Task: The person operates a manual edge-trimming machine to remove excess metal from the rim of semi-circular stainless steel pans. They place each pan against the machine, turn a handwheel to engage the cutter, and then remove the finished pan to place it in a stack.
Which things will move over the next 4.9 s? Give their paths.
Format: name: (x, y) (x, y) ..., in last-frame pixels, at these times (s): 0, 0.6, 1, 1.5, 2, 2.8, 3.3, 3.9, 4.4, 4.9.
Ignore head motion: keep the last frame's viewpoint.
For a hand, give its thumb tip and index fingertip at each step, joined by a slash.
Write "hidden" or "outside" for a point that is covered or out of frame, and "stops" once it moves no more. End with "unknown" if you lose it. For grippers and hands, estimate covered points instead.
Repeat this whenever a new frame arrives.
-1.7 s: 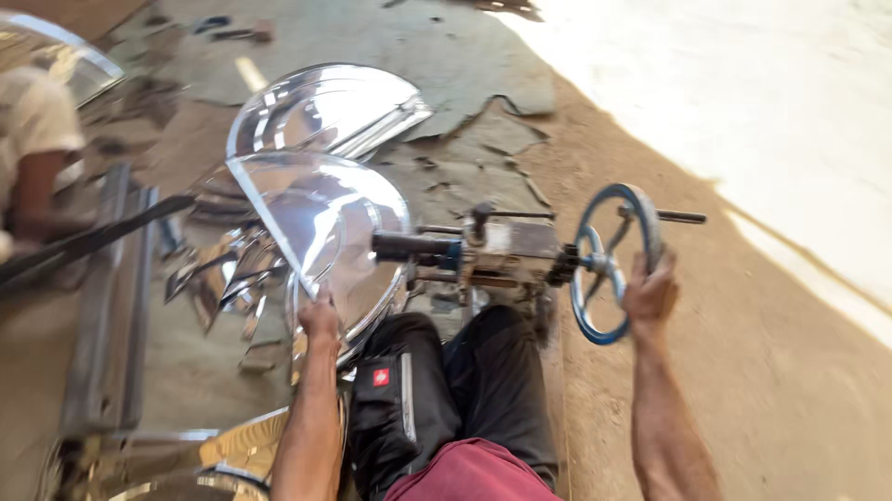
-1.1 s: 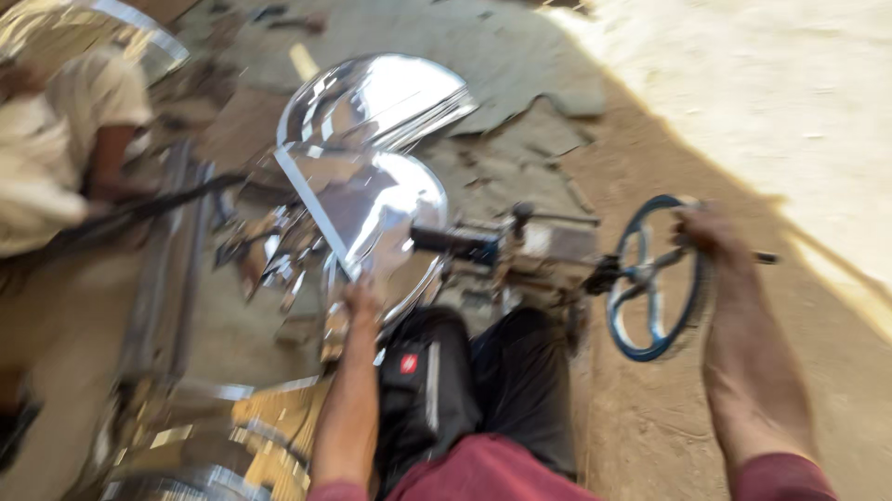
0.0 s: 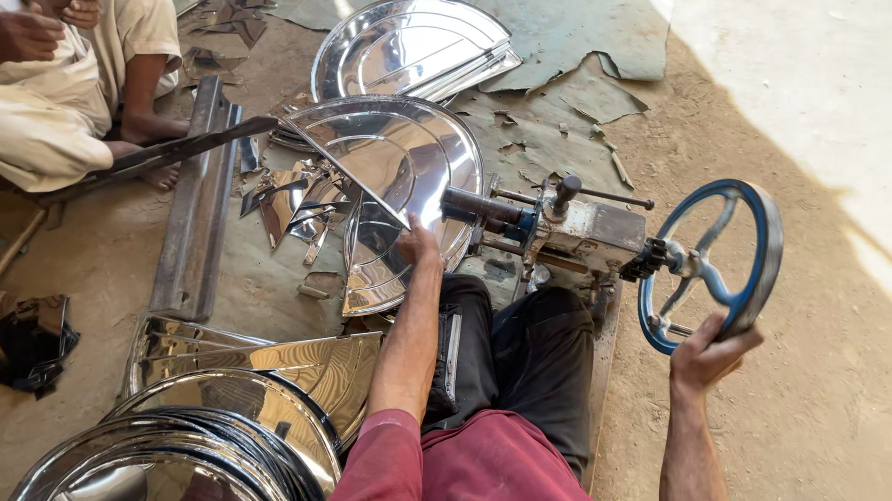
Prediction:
semi-circular stainless steel pan: (397, 160) (399, 163) (391, 149) (395, 145) (392, 152) (389, 155) (309, 208) (381, 228) (402, 286) (385, 263)
left hand: (405, 204)/(417, 232) (392, 191)/(388, 202) (398, 185)/(395, 191) (402, 174)/(400, 177) (416, 188)/(397, 183) (417, 194)/(398, 181) (334, 271)/(316, 247) (427, 359)/(400, 310) (357, 300)/(312, 252) (286, 292)/(294, 285)
right hand: (722, 311)/(738, 316) (749, 214)/(764, 221) (703, 327)/(732, 340) (743, 284)/(754, 293) (658, 213)/(631, 212) (599, 171)/(615, 209) (626, 200)/(629, 221) (449, 241)/(420, 240) (490, 224)/(442, 218) (476, 222)/(421, 225)

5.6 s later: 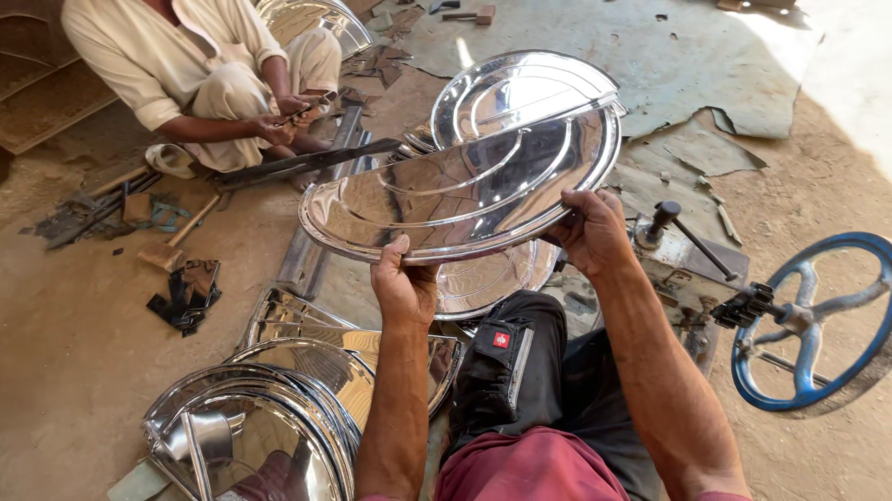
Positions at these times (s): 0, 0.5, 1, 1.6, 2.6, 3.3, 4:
semi-circular stainless steel pan: (467, 192) (474, 186) (458, 187) (399, 199) (477, 226) (449, 223) (424, 221)
left hand: (394, 236)/(402, 232) (416, 237)/(413, 241) (433, 240)/(428, 238) (435, 283)/(417, 280) (485, 283)/(471, 272) (500, 261)/(491, 246) (490, 277)/(477, 262)
right hand: (571, 195)/(561, 198) (589, 192)/(581, 197) (513, 258)/(511, 225) (460, 204)/(472, 158) (558, 143)/(567, 115) (503, 211)/(493, 190) (500, 224)/(500, 190)

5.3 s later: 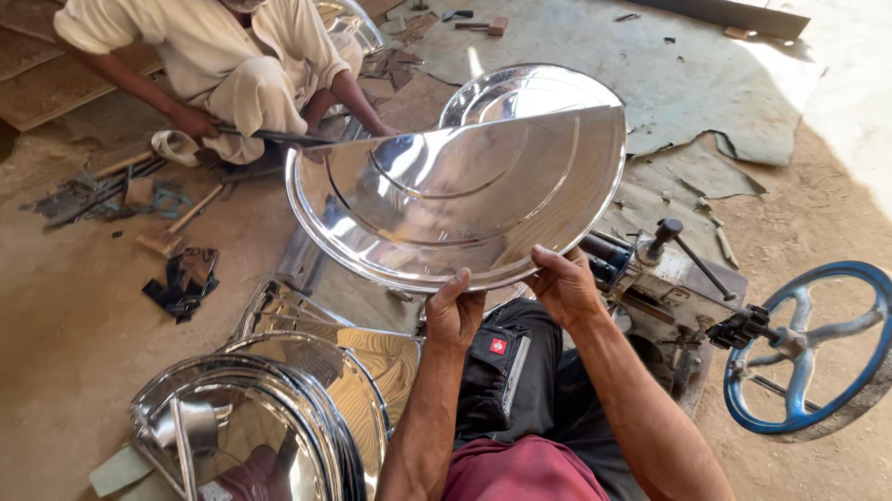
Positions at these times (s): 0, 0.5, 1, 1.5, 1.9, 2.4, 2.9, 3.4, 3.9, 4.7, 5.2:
semi-circular stainless steel pan: (460, 198) (472, 208) (473, 218) (478, 213) (440, 233) (376, 251) (432, 170) (436, 258) (450, 255) (490, 185) (490, 185)
semi-circular stainless steel pan: (251, 448) (251, 448) (251, 448) (251, 448) (251, 448) (251, 448) (251, 448) (251, 448) (251, 500) (264, 464) (402, 317)
left hand: (459, 274)/(455, 252) (415, 278)/(418, 270) (397, 258)/(402, 258) (390, 237)/(403, 227) (395, 277)/(395, 267) (364, 285)/(361, 279) (445, 248)/(437, 222) (419, 342)/(415, 325) (342, 449)/(294, 448) (243, 487)/(234, 491) (402, 392)/(400, 396)
right hand: (544, 248)/(541, 230) (567, 261)/(564, 242) (566, 238)/(556, 237) (572, 220)/(562, 221) (546, 238)/(522, 241) (573, 334)/(559, 329) (456, 369)/(479, 313) (476, 300)/(479, 295) (481, 289)/(498, 288) (459, 294)/(466, 282) (458, 321)/(456, 320)

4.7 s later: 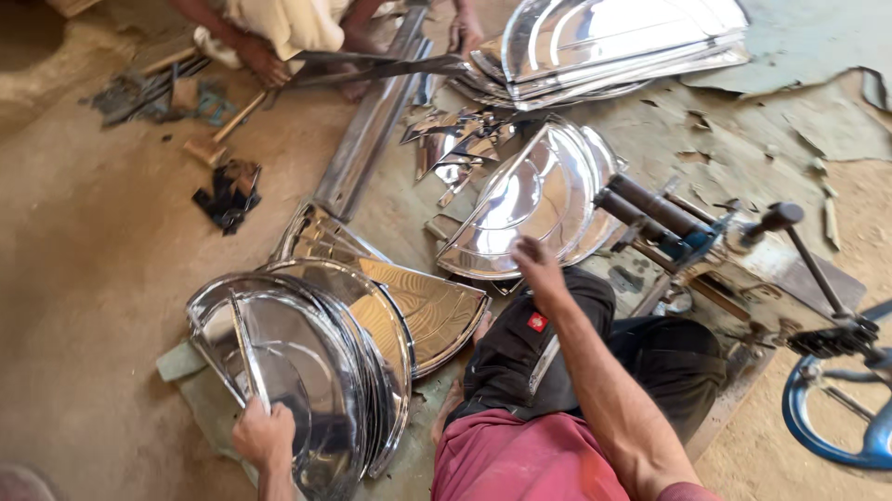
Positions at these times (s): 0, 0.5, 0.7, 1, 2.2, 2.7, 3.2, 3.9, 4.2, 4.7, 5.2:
semi-circular stainless steel pan: (300, 383) (442, 270) (464, 262) (455, 259) (465, 181) (470, 190) (468, 192) (470, 195) (466, 201) stops
blue spoked handwheel: (864, 392) (864, 392) (864, 392) (864, 392) (864, 392) (864, 392) (864, 392) (864, 392) outside outside outside
clamp screw with dark knob and lever bar: (797, 244) (797, 244) (797, 244) (797, 244) (784, 231) (819, 228) (752, 202) (819, 244) stops
left hand: (281, 399)/(272, 402) (436, 345)/(433, 349) (416, 335)/(395, 323) (403, 320)/(399, 312) (405, 205)/(366, 192) (407, 209)/(369, 194) (405, 215)/(369, 200) (407, 217)/(372, 206) (390, 205)/(390, 212) (378, 204)/(397, 218) (381, 211)/(397, 218)
right hand: (509, 245)/(518, 230) (504, 276)/(502, 275) (516, 288)/(512, 276) (517, 290)/(515, 273) (746, 289)/(762, 290) (838, 244)/(846, 251) (690, 220)/(702, 214) outside/(878, 328) outside outside outside

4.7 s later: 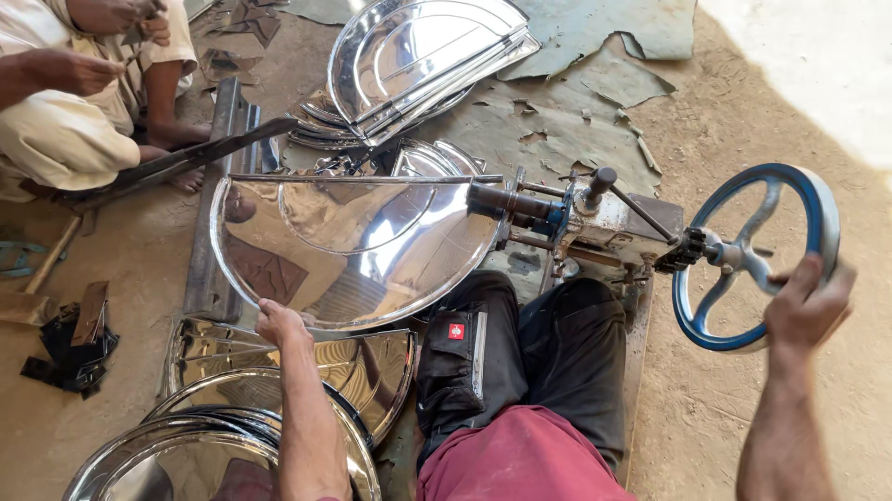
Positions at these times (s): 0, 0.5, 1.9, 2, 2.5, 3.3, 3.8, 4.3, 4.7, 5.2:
semi-circular stainless steel pan: (351, 250) (354, 253) (367, 251) (368, 248) (375, 246) (380, 243) (380, 232) (382, 231) stops
left hand: (254, 293)/(282, 298) (261, 298)/(282, 297) (260, 287)/(282, 296) (259, 286)/(282, 296) (269, 298)/(298, 302) (266, 296)/(293, 298) (280, 293)/(299, 299) (256, 276)/(287, 288) (276, 292)/(301, 293) (268, 289)/(296, 293)
right hand: (810, 257)/(811, 262) (792, 184)/(804, 204) (738, 147)/(759, 157) (759, 143)/(789, 152) (805, 215)/(830, 209) (779, 174)/(789, 200) (765, 312)/(782, 314) (787, 166)/(785, 179) (783, 278)/(791, 283) (802, 175)/(836, 173)

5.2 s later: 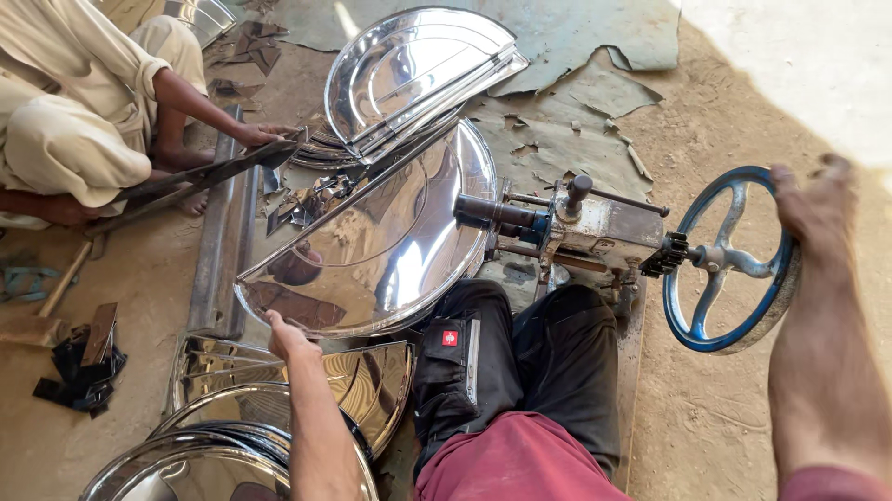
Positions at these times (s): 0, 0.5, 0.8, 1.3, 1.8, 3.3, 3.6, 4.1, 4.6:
semi-circular stainless steel pan: (383, 244) (384, 239) (389, 243) (385, 236) (392, 242) (404, 220) stops
left hand: (266, 306)/(294, 309) (279, 312)/(299, 313) (278, 308)/(298, 308) (260, 305)/(283, 308) (250, 294)/(238, 305) (308, 273)/(280, 281) (308, 276)/(292, 294) (322, 280)/(305, 298) (326, 275)/(319, 289)
right hand: (780, 176)/(814, 172) (755, 271)/(759, 274) (796, 237)/(851, 242) (774, 205)/(777, 213) (787, 206)/(853, 189) (764, 272)/(779, 281) (786, 207)/(851, 198) (753, 278)/(755, 282) (771, 180)/(778, 184)

